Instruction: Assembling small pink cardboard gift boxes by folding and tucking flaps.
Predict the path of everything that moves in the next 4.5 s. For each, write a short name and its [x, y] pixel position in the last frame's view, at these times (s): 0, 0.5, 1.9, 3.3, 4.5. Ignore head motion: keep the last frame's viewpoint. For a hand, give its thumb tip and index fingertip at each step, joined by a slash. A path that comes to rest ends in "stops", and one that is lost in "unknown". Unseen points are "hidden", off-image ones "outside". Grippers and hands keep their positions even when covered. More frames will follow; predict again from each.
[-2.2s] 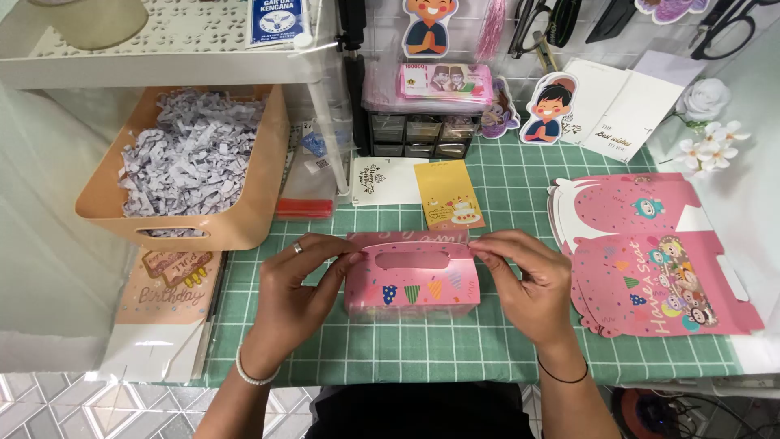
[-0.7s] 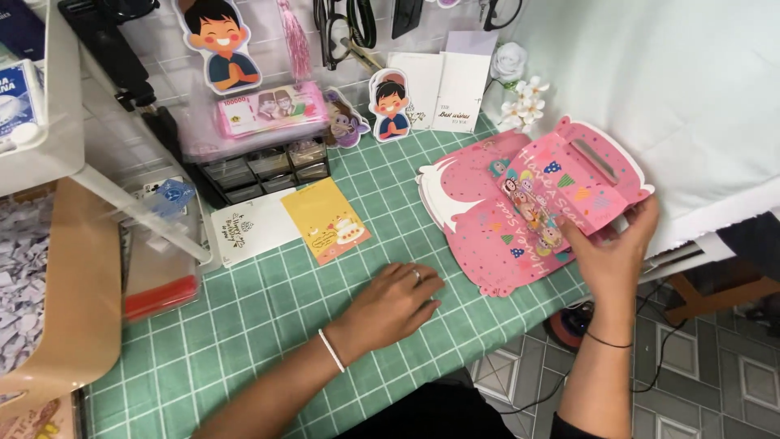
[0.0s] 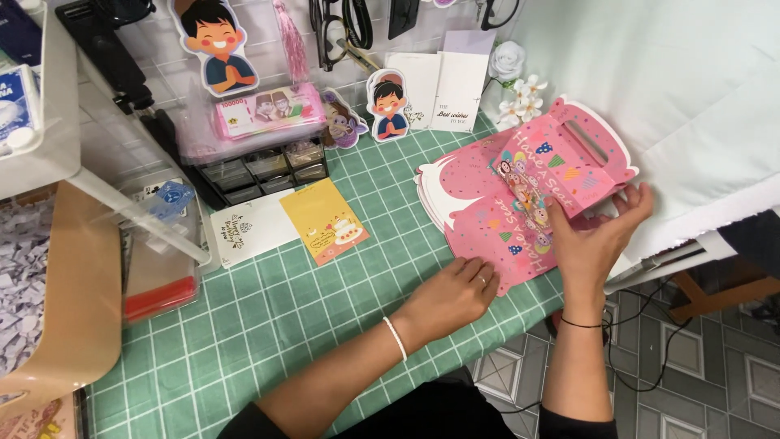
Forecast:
flat pink box blank: [506, 213] [505, 217] [495, 236] [431, 297] [423, 330]
left hand: [481, 290]/[495, 274] [488, 299]/[501, 283] [455, 302]/[466, 292] [386, 365]/[358, 333] [372, 366]/[304, 321]
right hand: [550, 203]/[641, 184] [547, 207]/[622, 190] [524, 226]/[532, 198] [473, 269]/[481, 238] [422, 247]/[406, 240]

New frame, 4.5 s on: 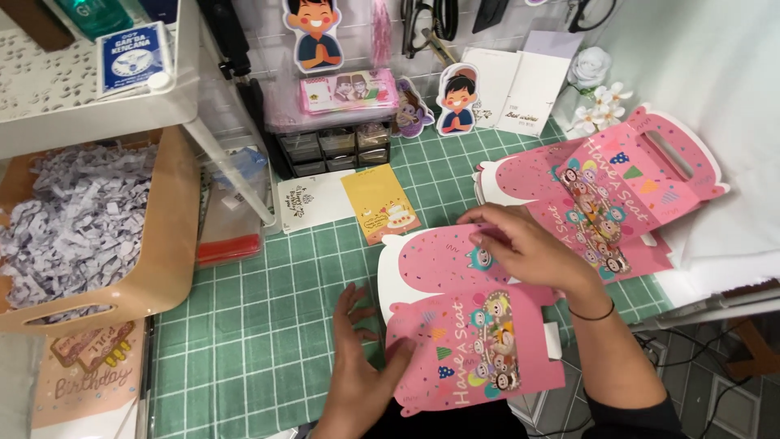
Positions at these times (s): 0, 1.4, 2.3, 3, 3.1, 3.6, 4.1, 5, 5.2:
flat pink box blank: [469, 315] [537, 239] [563, 218] [577, 215] [577, 214] [574, 211] [580, 210] stops
pink cardboard box blank: hidden hidden hidden hidden hidden hidden hidden [522, 234] [543, 258]
stack of flat pink box blanks: [567, 210] [567, 210] [567, 210] [567, 210] [567, 210] [577, 209] [585, 207] [581, 208] [578, 210]
left hand: [411, 342]/[352, 288] [480, 258]/[477, 235] [512, 226]/[495, 190] [514, 223]/[484, 193] [510, 217]/[480, 190] [508, 220]/[491, 214] [516, 232]/[525, 224] [555, 231]/[541, 215] [554, 232]/[540, 215]
right hand: [476, 238]/[461, 228] [621, 219]/[707, 204] [629, 223]/[675, 215] [613, 320]/[600, 299] [611, 314]/[597, 299] [610, 306]/[611, 291] [604, 307]/[603, 291] [606, 287]/[594, 268] [589, 290]/[593, 280]

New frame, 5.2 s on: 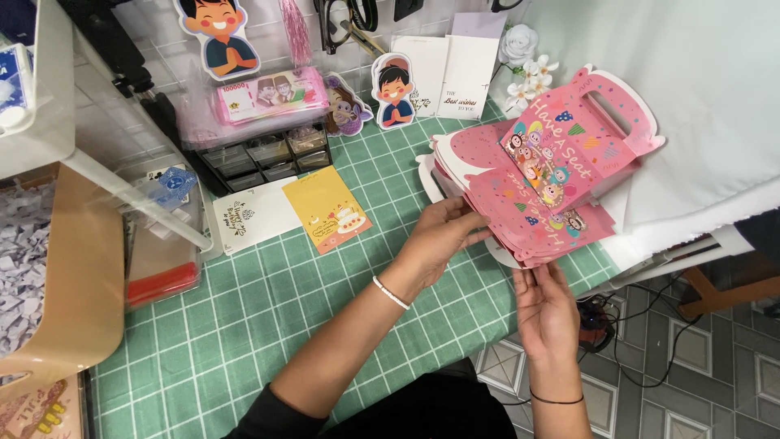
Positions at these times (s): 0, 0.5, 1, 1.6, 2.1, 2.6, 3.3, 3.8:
pink cardboard box blank: [494, 244] [491, 235] [488, 228] [500, 239] [591, 334] [581, 332] [345, 311] [359, 303]
left hand: [499, 217]/[486, 201] [503, 257]/[469, 182] [517, 287]/[498, 259] [531, 272]/[529, 258] [524, 265]/[526, 262] [457, 204]/[478, 222] [275, 350]/[283, 342] [280, 356]/[280, 347]
right hand: [543, 267]/[546, 256] [532, 269]/[555, 258] [540, 276]/[566, 267] [545, 285]/[561, 275] [679, 365]/[681, 363] [760, 276]/[735, 267] [462, 233]/[419, 228] [430, 235]/[424, 243]

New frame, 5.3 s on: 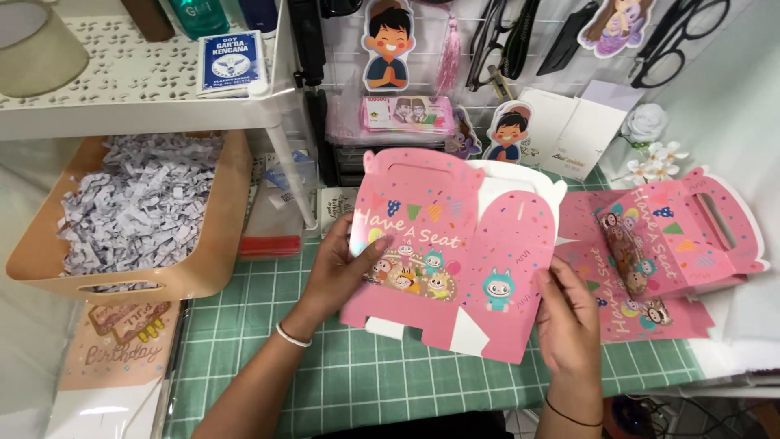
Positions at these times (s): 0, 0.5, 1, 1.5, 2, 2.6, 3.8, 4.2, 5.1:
pink cardboard box blank: [453, 254] [460, 272] [389, 295] [446, 266] [449, 274] [424, 291] [464, 284] [473, 294] [458, 270]
left hand: [384, 242]/[375, 217] [370, 252]/[387, 213] [336, 257]/[388, 253] [377, 272]/[388, 269] [373, 256]/[385, 234] [357, 238]/[414, 249] [400, 321]/[390, 224] [415, 317]/[389, 236] [393, 281]/[367, 220]
right hand: [543, 273]/[534, 249] [546, 296]/[515, 254] [437, 298]/[499, 227] [511, 264]/[519, 252] [536, 293]/[553, 249] [501, 311]/[521, 263] [508, 329]/[552, 242] [552, 285]/[558, 231] [514, 264]/[531, 213]

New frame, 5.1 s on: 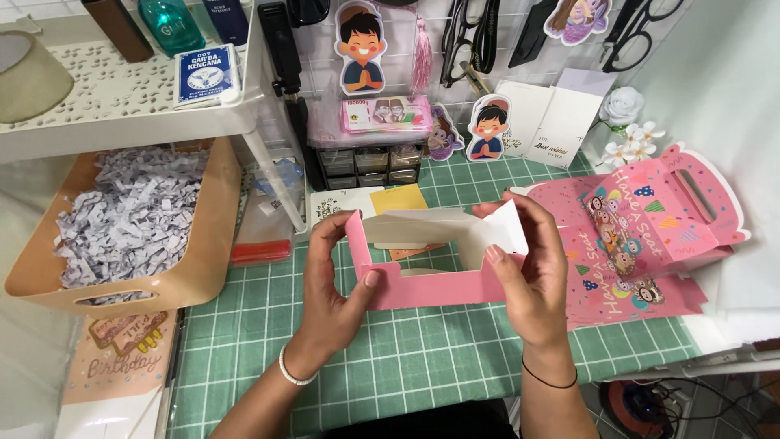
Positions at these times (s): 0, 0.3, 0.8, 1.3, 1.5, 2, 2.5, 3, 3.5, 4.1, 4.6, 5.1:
pink cardboard box blank: [436, 259] [443, 266] [444, 272] [429, 263] [425, 259] [427, 264] [415, 264] [411, 260] [413, 263] [406, 265] stops
left hand: [374, 273]/[347, 216] [382, 284]/[345, 209] [383, 296]/[354, 248] [365, 271]/[334, 243] [367, 275]/[339, 245] [370, 278]/[347, 246] [355, 272]/[333, 237] [347, 271]/[330, 230] [350, 278]/[338, 238] [332, 272]/[326, 230] [341, 283]/[335, 237] [346, 286]/[341, 240]
right hand: [489, 249]/[504, 199] [491, 250]/[509, 204] [487, 244]/[509, 208] [430, 325]/[446, 316] [411, 305]/[402, 293] [409, 320]/[409, 297] [437, 304]/[443, 290] [429, 298]/[429, 296] [381, 321]/[373, 310] [458, 294]/[457, 285] [375, 336]/[365, 318] [410, 294]/[412, 284]

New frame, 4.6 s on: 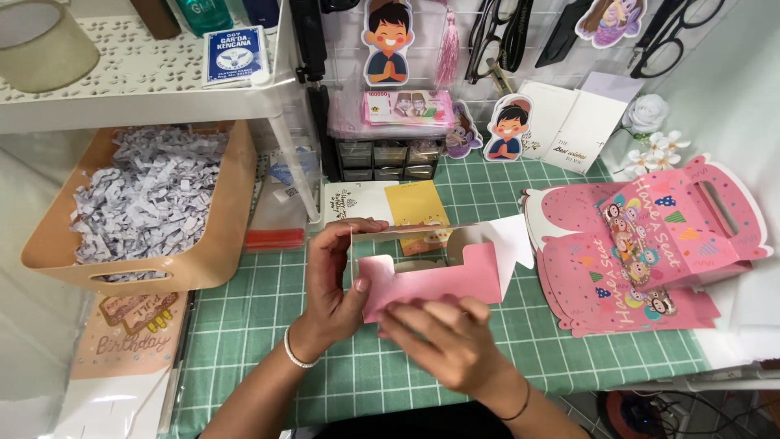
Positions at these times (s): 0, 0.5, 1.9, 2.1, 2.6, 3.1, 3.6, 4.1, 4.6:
pink cardboard box blank: [433, 268] [431, 268] [430, 253] [424, 251] [427, 258] [426, 265] [427, 271] [424, 251] [426, 266]
left hand: [361, 277]/[356, 230] [365, 281]/[361, 234] [373, 262]/[373, 226] [373, 261]/[373, 226] [378, 264]/[380, 231] [374, 261]/[367, 229] [373, 258]/[355, 221] [413, 350]/[365, 221] [400, 369]/[402, 238]
right hand: [389, 333]/[380, 314] [427, 292]/[431, 282] [500, 245]/[524, 224] [491, 251]/[493, 228] [463, 247]/[491, 183] [477, 233]/[486, 219] [465, 234]/[463, 227] [482, 259]/[495, 249] [474, 272]/[514, 212]

